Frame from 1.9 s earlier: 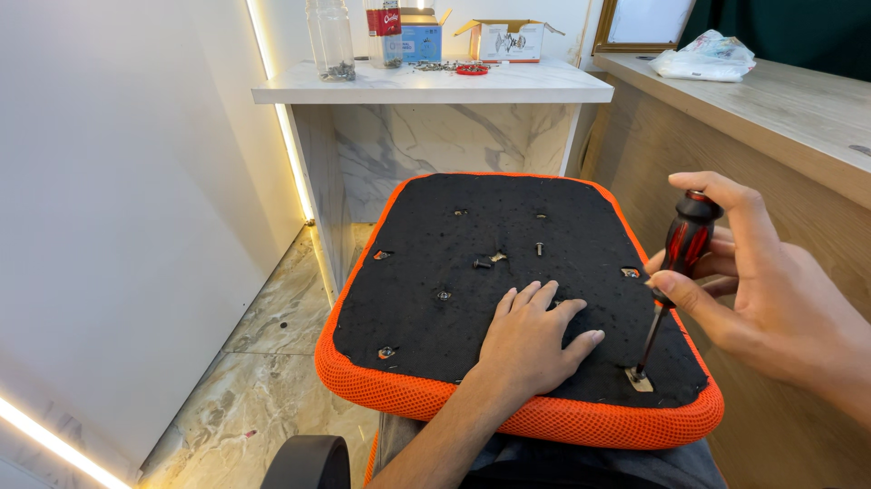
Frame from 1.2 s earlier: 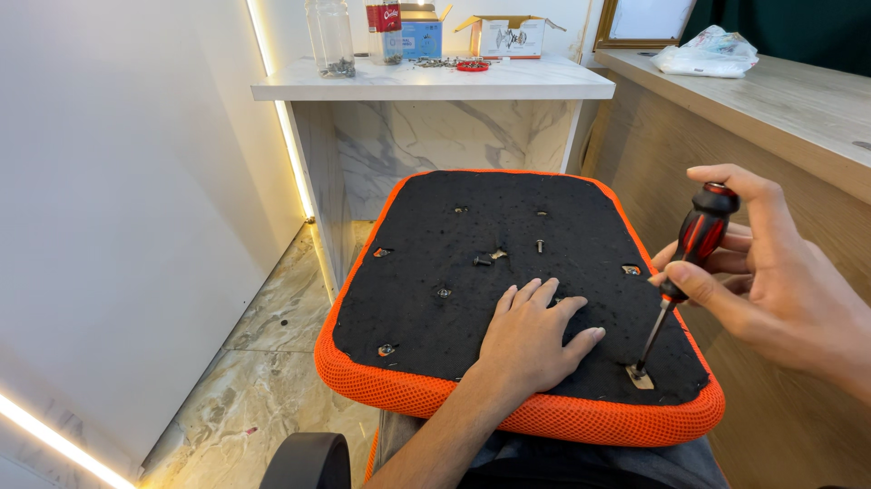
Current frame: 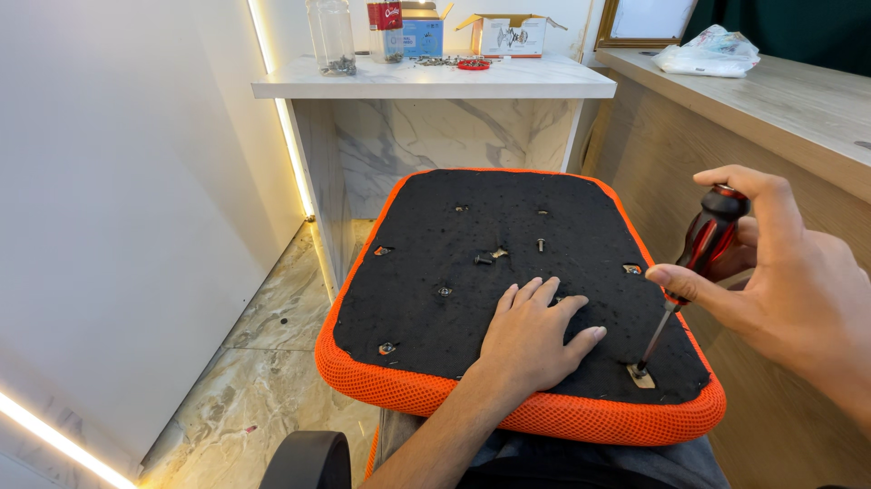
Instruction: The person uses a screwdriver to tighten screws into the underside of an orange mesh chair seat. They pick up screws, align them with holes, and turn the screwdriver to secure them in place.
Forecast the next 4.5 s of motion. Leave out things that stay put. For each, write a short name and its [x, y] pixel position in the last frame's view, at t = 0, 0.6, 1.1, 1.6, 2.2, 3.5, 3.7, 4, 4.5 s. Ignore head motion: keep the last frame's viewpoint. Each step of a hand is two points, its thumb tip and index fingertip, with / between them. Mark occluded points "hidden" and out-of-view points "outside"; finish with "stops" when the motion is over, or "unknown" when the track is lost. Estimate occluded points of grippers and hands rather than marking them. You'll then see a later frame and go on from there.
right hand: [672, 275]/[722, 192] [667, 263]/[694, 172] [676, 263]/[707, 184] [665, 265]/[694, 171] [680, 261]/[706, 178] [672, 276]/[715, 189] [669, 268]/[690, 168] [669, 261]/[691, 174] [669, 266]/[693, 180]

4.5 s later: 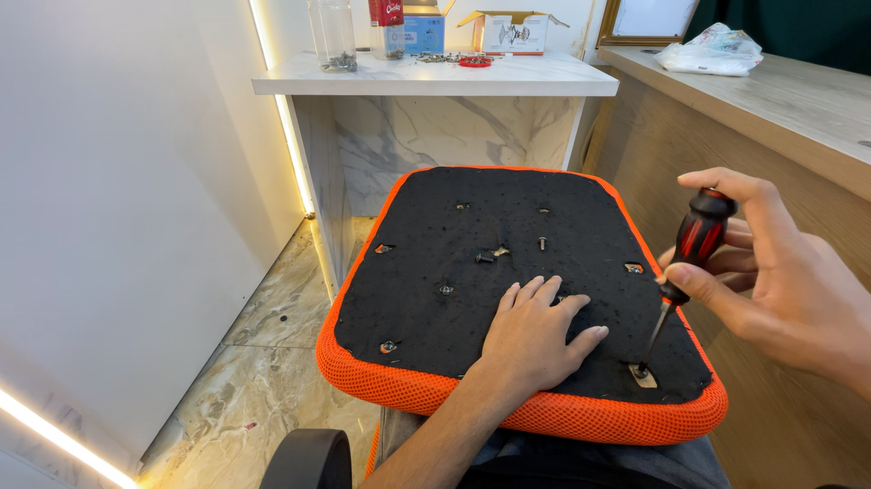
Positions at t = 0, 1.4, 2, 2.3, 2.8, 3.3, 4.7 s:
right hand: [671, 266]/[696, 180] [674, 265]/[704, 174] [682, 261]/[703, 175] [693, 255]/[715, 180] [672, 258]/[686, 167] [677, 266]/[703, 183] [671, 262]/[687, 175]

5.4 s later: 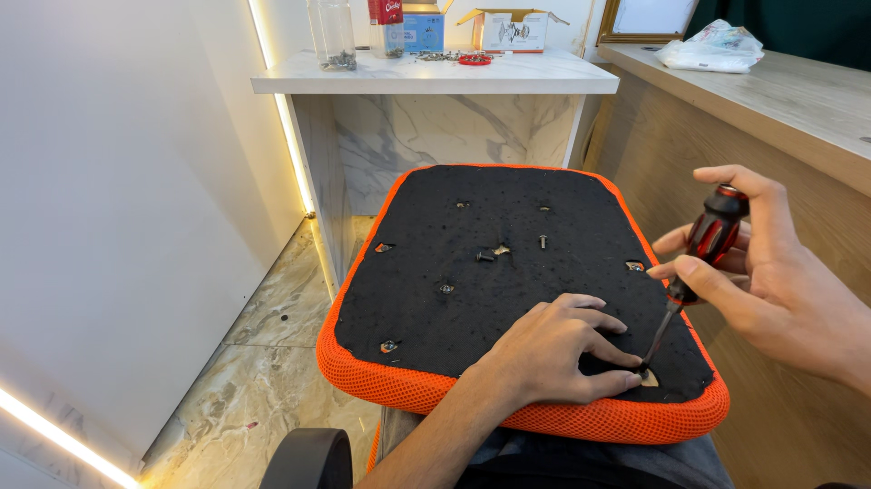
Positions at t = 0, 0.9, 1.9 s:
right hand: [678, 260]/[699, 172] [665, 273]/[694, 182] [664, 265]/[687, 185]

